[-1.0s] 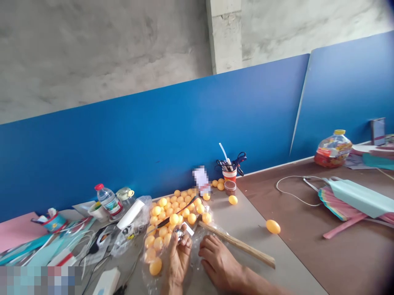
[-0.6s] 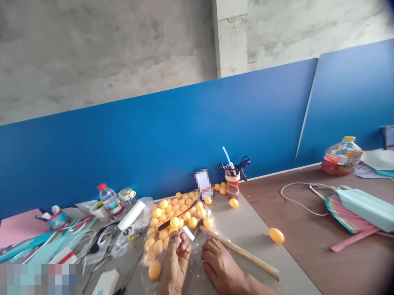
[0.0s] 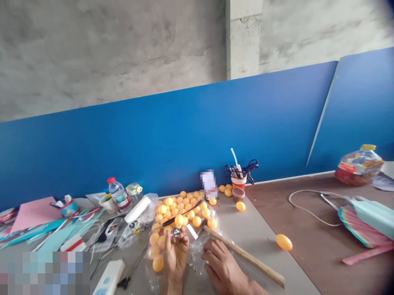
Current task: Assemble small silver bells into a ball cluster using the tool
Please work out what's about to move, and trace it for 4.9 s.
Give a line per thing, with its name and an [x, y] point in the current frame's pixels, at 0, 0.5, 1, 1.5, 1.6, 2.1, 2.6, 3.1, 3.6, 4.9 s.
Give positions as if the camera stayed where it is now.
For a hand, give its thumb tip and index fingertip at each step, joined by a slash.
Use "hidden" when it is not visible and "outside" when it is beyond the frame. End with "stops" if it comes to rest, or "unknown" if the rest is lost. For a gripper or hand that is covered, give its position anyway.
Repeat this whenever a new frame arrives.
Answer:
silver bell cluster: [176, 234] [181, 235] [180, 234] [194, 236] [196, 237] [193, 238] [187, 240] [192, 234] [188, 241] [194, 232]
small white box: [191, 232] [195, 227] stops
left hand: [174, 230]/[176, 228] [178, 228]/[183, 231] [177, 230]/[184, 228] [189, 233]/[199, 227] [192, 234]/[204, 229] [188, 231]/[196, 233] [185, 231]/[193, 236] [186, 231]/[190, 229] [185, 231]/[191, 233] [192, 236]/[190, 223]
right hand: [210, 263]/[203, 265] [209, 266]/[203, 270] [210, 265]/[203, 266] [208, 254]/[201, 254] [207, 254]/[202, 256] [214, 247]/[212, 252] stops

